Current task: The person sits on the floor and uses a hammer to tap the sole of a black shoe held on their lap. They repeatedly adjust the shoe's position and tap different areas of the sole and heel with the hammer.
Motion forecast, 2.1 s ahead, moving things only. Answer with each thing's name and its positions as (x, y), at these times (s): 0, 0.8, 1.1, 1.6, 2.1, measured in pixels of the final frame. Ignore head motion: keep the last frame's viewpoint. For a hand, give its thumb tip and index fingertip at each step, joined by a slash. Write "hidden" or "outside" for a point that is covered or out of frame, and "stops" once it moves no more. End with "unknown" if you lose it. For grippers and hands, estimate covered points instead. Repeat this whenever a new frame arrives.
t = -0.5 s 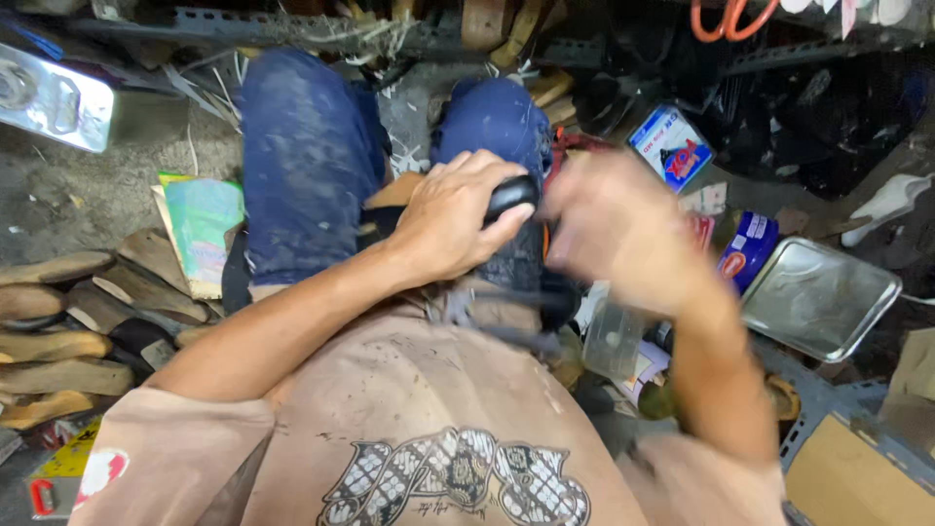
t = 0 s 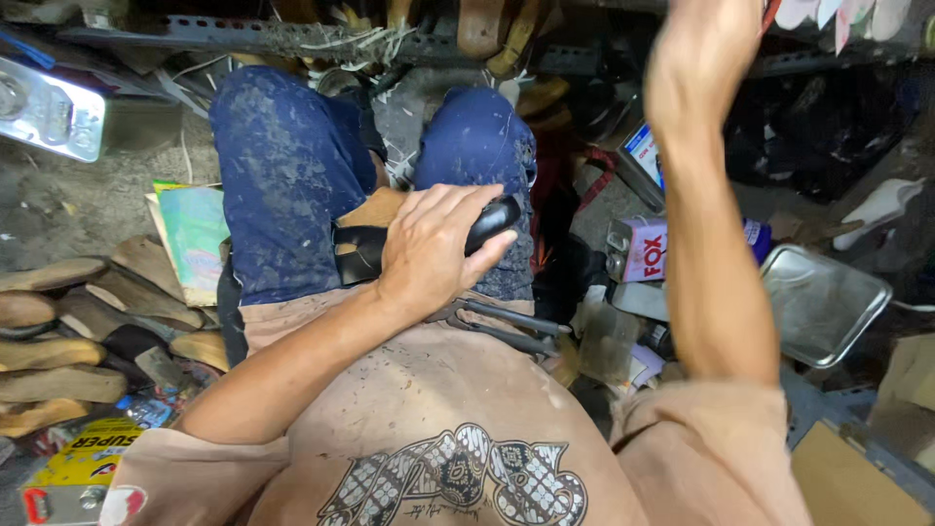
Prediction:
cobbler's hammer: hidden (666, 234) (685, 228) (631, 265) (605, 275)
left hand: (513, 232)/(501, 187) (509, 236)/(504, 193) (511, 236)/(508, 187) (508, 236)/(492, 150) (507, 235)/(487, 142)

